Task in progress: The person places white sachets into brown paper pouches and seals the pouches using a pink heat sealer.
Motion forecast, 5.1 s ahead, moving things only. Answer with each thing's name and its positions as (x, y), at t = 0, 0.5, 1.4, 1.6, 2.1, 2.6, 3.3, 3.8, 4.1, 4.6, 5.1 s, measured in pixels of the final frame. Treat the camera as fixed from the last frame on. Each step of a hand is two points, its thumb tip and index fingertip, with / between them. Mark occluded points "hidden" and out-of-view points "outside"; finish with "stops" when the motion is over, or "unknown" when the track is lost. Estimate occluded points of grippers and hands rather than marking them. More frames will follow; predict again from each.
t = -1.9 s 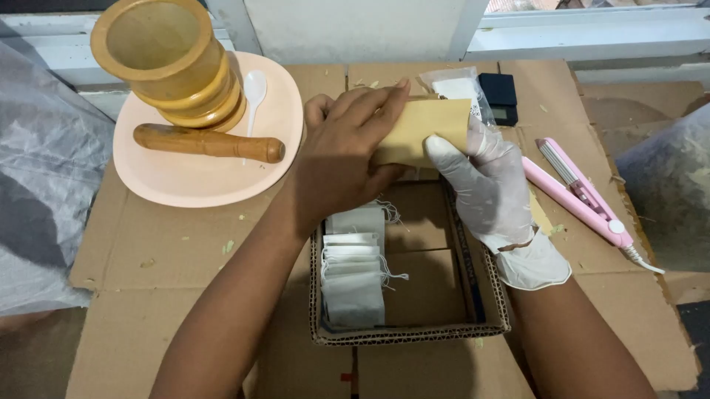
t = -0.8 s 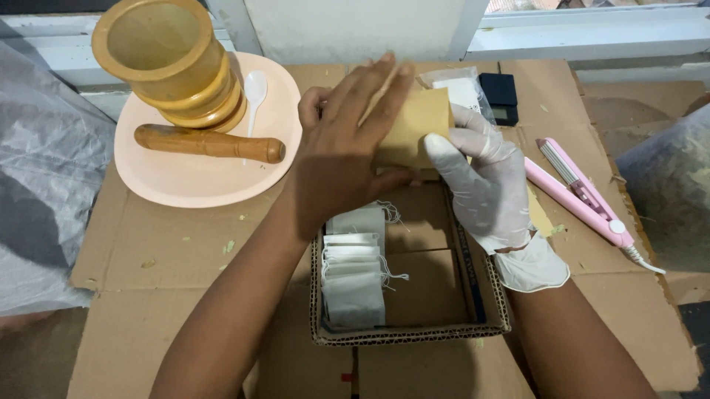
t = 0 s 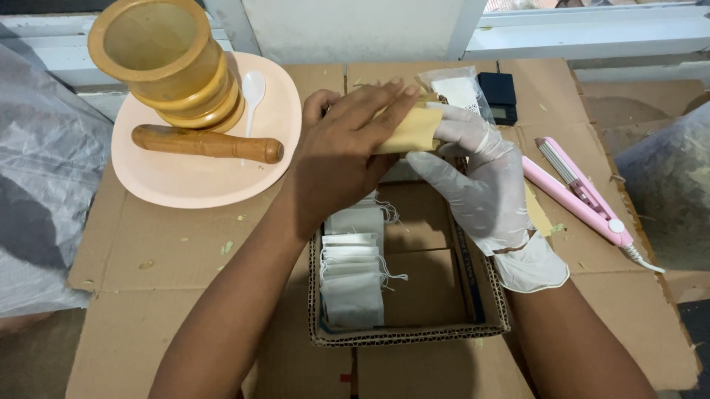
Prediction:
brown paper pouch: (402, 131) (404, 127) (390, 148) (384, 145) (376, 141) (379, 141) (382, 150) stops
white sachet: hidden hidden hidden hidden hidden (414, 165) (418, 164) (417, 165) (418, 166) (419, 146) (424, 115)
left hand: (414, 150)/(412, 92) (418, 163)/(394, 74) (427, 186)/(383, 81) (406, 160)/(372, 77) (383, 145)/(366, 85) (407, 153)/(374, 86) (402, 172)/(382, 93) stops
right hand: (414, 157)/(415, 126) (425, 147)/(428, 136) (400, 166)/(389, 151) (379, 162)/(372, 162) (376, 159)/(373, 122) (408, 156)/(419, 125) (416, 151)/(415, 143) (414, 152)/(409, 133) (409, 141)/(412, 136) (438, 134)/(433, 119) (446, 102)/(444, 103)

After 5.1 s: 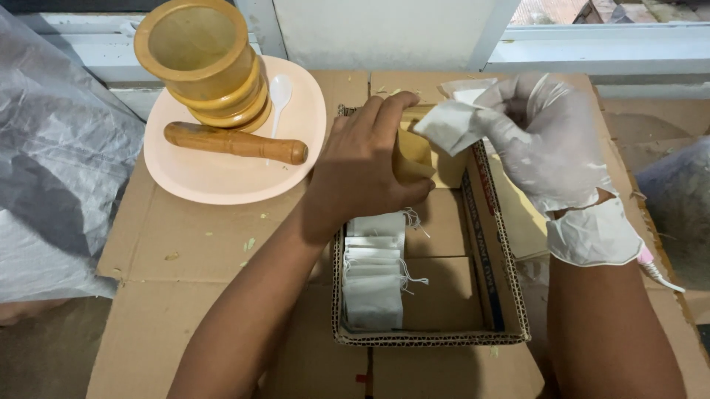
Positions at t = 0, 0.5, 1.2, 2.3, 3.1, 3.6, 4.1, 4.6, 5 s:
brown paper pouch: (412, 156) (413, 156) (413, 159) (413, 166) (414, 168) (411, 170) (416, 155) (431, 122) (436, 124)
white sachet: (454, 125) (461, 105) (456, 118) (445, 118) (430, 131) (429, 137) (438, 127) (480, 94) (485, 106)
left hand: (428, 181)/(416, 102) (427, 182)/(417, 103) (435, 187)/(418, 96) (434, 177)/(413, 82) (450, 185)/(412, 80) (459, 204)/(412, 86) (461, 193)/(416, 83) (436, 167)/(423, 76) (423, 166)/(436, 79)
right hand: (477, 113)/(474, 114) (493, 97)/(504, 55) (476, 107)/(482, 62) (431, 141)/(442, 102) (432, 155)/(423, 134) (425, 173)/(417, 151) (444, 150)/(429, 148) (469, 135)/(474, 111) (464, 161)/(468, 131)

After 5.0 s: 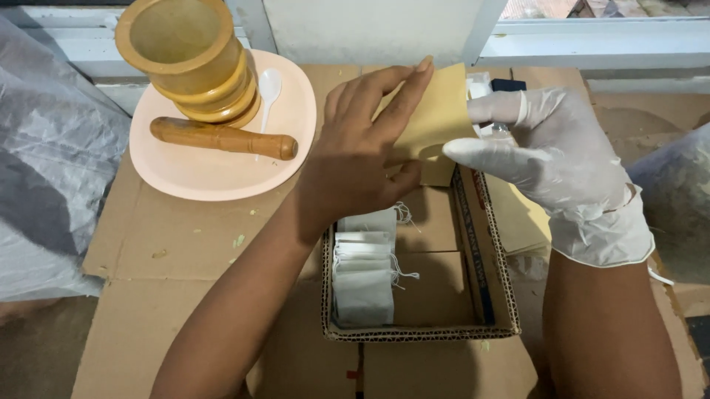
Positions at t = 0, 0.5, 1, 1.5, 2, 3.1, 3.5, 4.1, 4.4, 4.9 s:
brown paper pouch: (427, 116) (422, 117) (428, 118) (425, 110) (423, 109) (421, 170) (420, 166) (418, 157) stops
white sachet: (477, 98) (452, 86) hidden hidden hidden hidden hidden hidden hidden hidden
left hand: (416, 160)/(427, 70) (425, 160)/(411, 68) (424, 163)/(416, 76) (432, 158)/(403, 68) (428, 169)/(395, 80) (423, 158)/(417, 157) (414, 157)/(410, 158) (416, 157)/(412, 149) (413, 157)/(414, 145) (417, 161)/(411, 142)
right hand: (456, 154)/(459, 123) (436, 126)/(450, 106) (429, 133)/(474, 31) (422, 123)/(478, 28) (430, 117)/(482, 23) (439, 168)/(414, 84) (435, 169)/(419, 76) (452, 138)/(439, 96) (444, 142)/(436, 96) (446, 133)/(434, 90)

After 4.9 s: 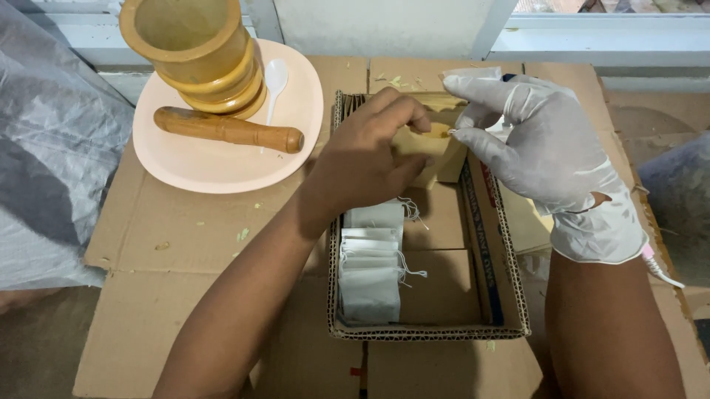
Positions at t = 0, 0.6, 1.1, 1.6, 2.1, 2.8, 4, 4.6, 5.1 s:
brown paper pouch: (426, 153) (428, 156) (433, 158) (427, 158) (426, 157) (426, 154) (454, 171) stops
left hand: (428, 156)/(422, 137) (440, 154)/(426, 145) (438, 152)/(424, 150) (432, 158)/(422, 148) (427, 156)/(421, 143) (432, 143)/(410, 126) (443, 183)/(451, 135) (499, 214)/(488, 121) (487, 229)/(481, 118)
right hand: (459, 128)/(447, 84) (451, 124)/(432, 76) (445, 144)/(432, 90) (438, 155)/(428, 71) (447, 145)/(439, 98) (458, 138)/(447, 93) (485, 168)/(498, 133) (482, 189)/(498, 138) (471, 191)/(487, 138)

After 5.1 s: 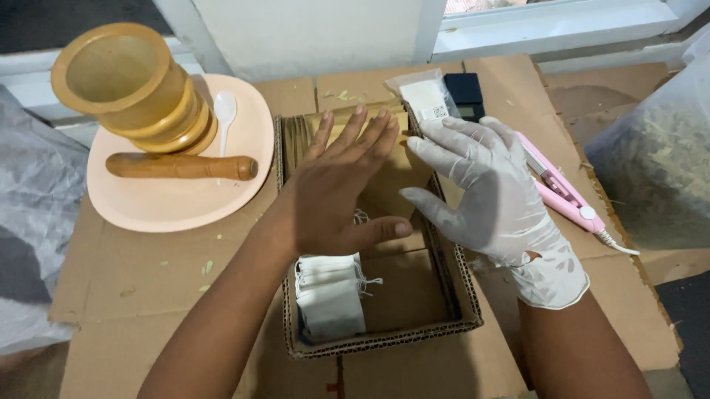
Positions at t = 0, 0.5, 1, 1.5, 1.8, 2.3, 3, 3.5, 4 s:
brown paper pouch: (394, 181) (394, 181) (394, 181) (394, 181) (394, 181) (394, 181) (394, 181) (380, 170) (380, 175)
pink heat sealer: (558, 191) (558, 191) (558, 191) (572, 170) (550, 166) (568, 121) (431, 144) (434, 138) (411, 153)
left hand: (409, 230)/(399, 125) (418, 242)/(402, 128) (448, 178)/(453, 141) (528, 182)/(512, 179) (519, 195)/(504, 193) (515, 176)/(530, 143) (373, 175)/(364, 125) (363, 163)/(344, 181) (351, 167)/(352, 177)
right hand: (406, 194)/(410, 142) (407, 192)/(413, 142) (464, 165)/(475, 149) (541, 176)/(565, 169) (524, 201)/(547, 163) (539, 145)/(559, 101) (435, 155)/(441, 119) (441, 153)/(449, 113) (417, 175)/(419, 126)

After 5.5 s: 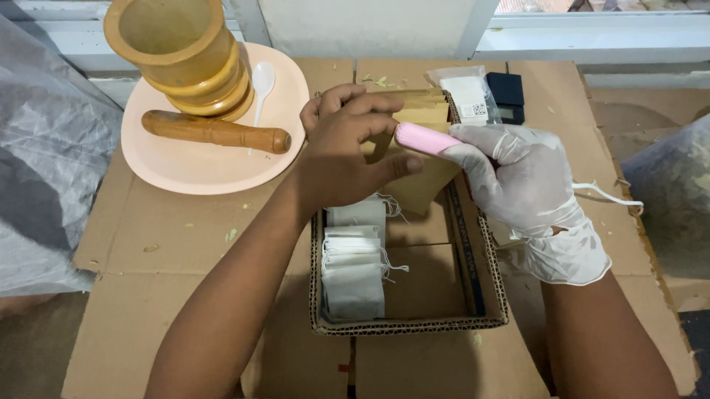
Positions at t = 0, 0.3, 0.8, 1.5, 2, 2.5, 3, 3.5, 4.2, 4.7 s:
left hand: (421, 165)/(388, 161) (418, 145)/(412, 147) (424, 171)/(406, 150) (413, 152)/(390, 167) (414, 154)/(401, 162) (405, 150)/(401, 161) (402, 164)/(402, 152) (404, 163)/(409, 149) (431, 184)/(415, 139) (429, 164)/(402, 155)
right hand: (454, 147)/(453, 134) (445, 165)/(455, 116) (449, 149)/(451, 141) (453, 144)/(447, 128) (449, 153)/(442, 130) (440, 149)/(450, 137) (430, 160)/(443, 143) stops

